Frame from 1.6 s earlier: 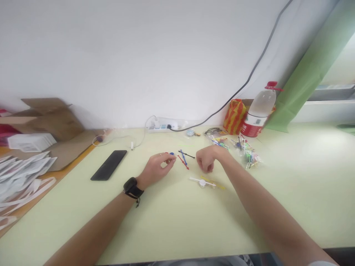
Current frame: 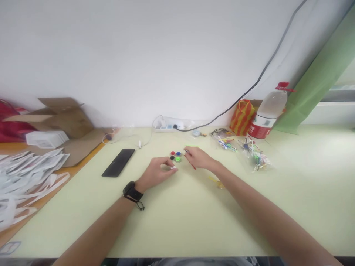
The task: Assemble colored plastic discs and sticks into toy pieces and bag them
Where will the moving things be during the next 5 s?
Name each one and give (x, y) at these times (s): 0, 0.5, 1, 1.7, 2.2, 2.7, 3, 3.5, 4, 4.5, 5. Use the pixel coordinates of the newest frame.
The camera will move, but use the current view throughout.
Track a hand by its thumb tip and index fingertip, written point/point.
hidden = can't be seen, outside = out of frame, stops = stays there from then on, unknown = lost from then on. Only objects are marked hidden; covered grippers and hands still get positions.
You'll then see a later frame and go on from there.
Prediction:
yellow plastic disc: (220, 184) (217, 183) (183, 162) (179, 168) (177, 164) (177, 164) (177, 163) hidden hidden hidden hidden
red plastic stick: (192, 165) (192, 165) (192, 165) (192, 165) (192, 165) (188, 166) (185, 167) (184, 162) stops
blue plastic stick: (190, 157) (190, 157) (190, 157) (190, 157) (190, 157) (189, 159) (188, 161) (186, 162) (186, 164) (185, 162) (183, 160)
black plastic stick: (193, 154) (193, 154) hidden hidden (194, 155) (188, 156) (188, 158) (188, 163) stops
white plastic stick: (186, 152) (190, 158) (190, 158) (190, 158) (190, 158) (188, 160) (187, 161) (186, 163) hidden hidden hidden
yellow plastic stick: (216, 182) (215, 180) (181, 158) (187, 152) (185, 155) (185, 155) (184, 154) (184, 154) (184, 153) hidden hidden
left hand: (176, 169)/(174, 169) (172, 163)/(173, 160) (184, 169)/(185, 164) (180, 169)/(179, 169) (177, 166)/(179, 158) (178, 168)/(179, 154) (181, 170)/(180, 153) (188, 173)/(187, 155) (186, 169)/(188, 157) (192, 179)/(196, 167) (189, 175)/(193, 165)
right hand: (186, 156)/(185, 158) (221, 188)/(223, 183) (178, 168)/(181, 163) (187, 156)/(184, 156) (199, 149)/(194, 149) (186, 157)/(186, 159) (186, 160)/(186, 162) (189, 156)/(185, 155) (186, 156)/(181, 155) (181, 151)/(183, 150) (190, 146)/(190, 147)

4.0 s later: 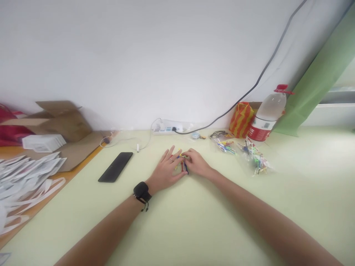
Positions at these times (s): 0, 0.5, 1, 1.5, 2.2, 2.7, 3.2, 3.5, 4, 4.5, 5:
blue plastic stick: (186, 168) (184, 166) (182, 164) (182, 163) (180, 170) (178, 170) (178, 165) stops
green plastic stick: hidden hidden (192, 154) hidden hidden hidden (181, 163) (181, 164) (181, 164) hidden hidden
left hand: (185, 173)/(187, 160) (192, 184)/(196, 171) (189, 180)/(192, 169) (183, 171)/(184, 157) (174, 167)/(170, 149) (179, 167)/(177, 153) (178, 176)/(176, 153) (179, 172)/(176, 153) (179, 171)/(179, 156) (178, 168)/(178, 154) (180, 173)/(174, 151)
right hand: (186, 159)/(181, 158) (181, 154)/(183, 153) (189, 149)/(190, 151) (186, 157)/(186, 156) (180, 154)/(181, 148) (179, 169)/(180, 157) (180, 168)/(180, 156) (181, 169)/(180, 156) (181, 169)/(179, 157) (180, 168)/(179, 156) (182, 170)/(180, 158)

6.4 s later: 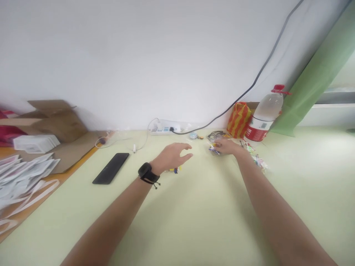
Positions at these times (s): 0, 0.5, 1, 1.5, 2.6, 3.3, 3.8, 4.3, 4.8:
small clear plastic bag: (217, 149) (206, 157) (208, 152) (210, 151) hidden hidden hidden hidden hidden
red plastic disc: hidden hidden (202, 148) (204, 157) (195, 147) (190, 146) (187, 154) (186, 157) (186, 158)
yellow plastic disc: hidden hidden (201, 155) (201, 172) (201, 172) (201, 172) (201, 172) (201, 172) (201, 168)
green plastic disc: hidden hidden (211, 148) hidden (223, 178) stops
white plastic disc: hidden hidden (217, 162) hidden (204, 181) stops
blue plastic disc: hidden hidden (213, 153) (218, 181) stops
red plastic stick: hidden hidden (200, 145) (202, 152) (198, 148) (189, 150) (190, 153) (197, 153) (198, 152)
yellow plastic stick: hidden hidden hidden (200, 173) (200, 173) (200, 173) (200, 173) (200, 173) (200, 164)
black plastic stick: hidden hidden hidden (212, 156) (212, 174) stops
green plastic stick: hidden hidden hidden (210, 162) (223, 179) stops
blue plastic stick: hidden hidden (212, 156) (219, 180) stops
left hand: (192, 154)/(192, 150) (199, 162)/(196, 149) (205, 163)/(205, 156) (206, 163)/(204, 156) (197, 151)/(197, 148) (191, 149)/(192, 146) (187, 155)/(188, 155) (187, 159)/(189, 155) (182, 157)/(181, 151)
right hand: (212, 150)/(212, 144) (209, 156)/(203, 144) (208, 146)/(202, 138) (209, 141)/(210, 143) (200, 140)/(197, 142) (190, 148)/(190, 146) (191, 160)/(189, 155) (199, 159)/(200, 152) (206, 174)/(201, 169)

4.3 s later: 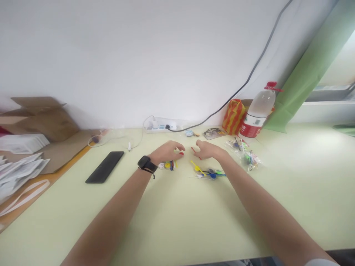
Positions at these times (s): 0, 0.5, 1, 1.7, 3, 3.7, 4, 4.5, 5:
yellow plastic disc: (197, 168) (196, 163) (195, 153) (187, 140) (187, 155) stops
black plastic disc: (200, 164) (200, 164) (200, 164) (200, 164) (189, 144) (186, 140) (183, 145) (183, 161) (182, 161)
yellow plastic stick: (197, 169) (196, 160) (194, 151) (188, 138) hidden hidden hidden hidden (195, 152)
black plastic stick: (207, 170) (207, 170) (207, 170) (207, 170) (190, 146) (186, 144) (188, 149) (192, 155) (192, 155)
left hand: (183, 156)/(185, 152) (178, 154)/(177, 149) (179, 159)/(178, 155) (193, 147)/(189, 147) (193, 150)/(193, 146) (188, 144)/(189, 143) (188, 152)/(186, 152) (184, 166)/(184, 164) (183, 161)/(184, 156)
right hand: (195, 156)/(196, 149) (202, 170)/(197, 166) (197, 157)/(196, 154) unknown

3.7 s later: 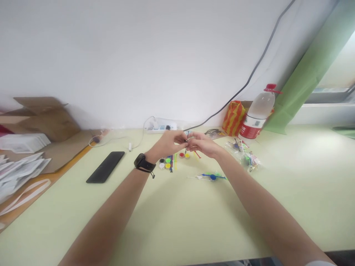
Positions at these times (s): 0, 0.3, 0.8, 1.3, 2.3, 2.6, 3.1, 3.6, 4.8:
black plastic disc: (186, 140) (183, 146) (183, 162) (182, 161) stops
green plastic disc: (216, 174) (216, 174) (216, 174) (216, 174) (220, 175) (221, 174) (191, 140) (187, 141) hidden
black plastic stick: (186, 145) (189, 149) (192, 155) (196, 164) stops
green plastic stick: (218, 175) (218, 175) (218, 175) (218, 175) (221, 175) (221, 175) (192, 139) (190, 140) (192, 150)
left hand: (188, 145)/(189, 143) (189, 153)/(186, 152) (184, 167)/(184, 164) (184, 162)/(185, 157) (188, 153)/(190, 146) (185, 151)/(186, 148) (191, 144)/(193, 138) (190, 145)/(189, 140) (189, 162)/(191, 159)
right hand: (189, 145)/(188, 140) (187, 149)/(186, 149) (193, 155)/(194, 153) (215, 178)/(213, 170) (219, 175)/(218, 168) (224, 174)/(217, 168) (194, 143)/(195, 137) (190, 143)/(191, 141) (196, 155)/(192, 153)

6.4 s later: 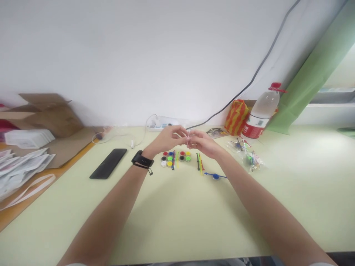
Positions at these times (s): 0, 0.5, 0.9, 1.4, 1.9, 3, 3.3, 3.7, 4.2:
white plastic disc: (188, 139) (186, 157) (184, 169) (183, 167) (181, 163) hidden hidden hidden hidden
blue plastic disc: (216, 176) (216, 176) (216, 176) (216, 171) (194, 141) (187, 166) hidden hidden hidden
white plastic stick: (189, 139) (193, 146) (201, 158) (201, 158) (201, 158) hidden hidden (194, 154) hidden
blue plastic stick: (215, 175) (215, 175) (215, 175) (218, 171) (194, 142) (191, 159) (191, 159) (191, 160) hidden
left hand: (190, 141)/(188, 139) (192, 162)/(189, 160) (184, 174)/(185, 171) (183, 167)/(186, 161) (198, 146)/(198, 143) (188, 172)/(188, 167) (189, 170)/(192, 163) (192, 166)/(195, 161) (194, 167)/(193, 167)
right hand: (188, 142)/(188, 138) (193, 148)/(191, 149) (205, 166)/(206, 162) (220, 176)/(216, 170) (196, 145)/(196, 142) (201, 166)/(204, 165) (202, 168)/(205, 166) (206, 170)/(203, 167) (205, 170)/(202, 165)

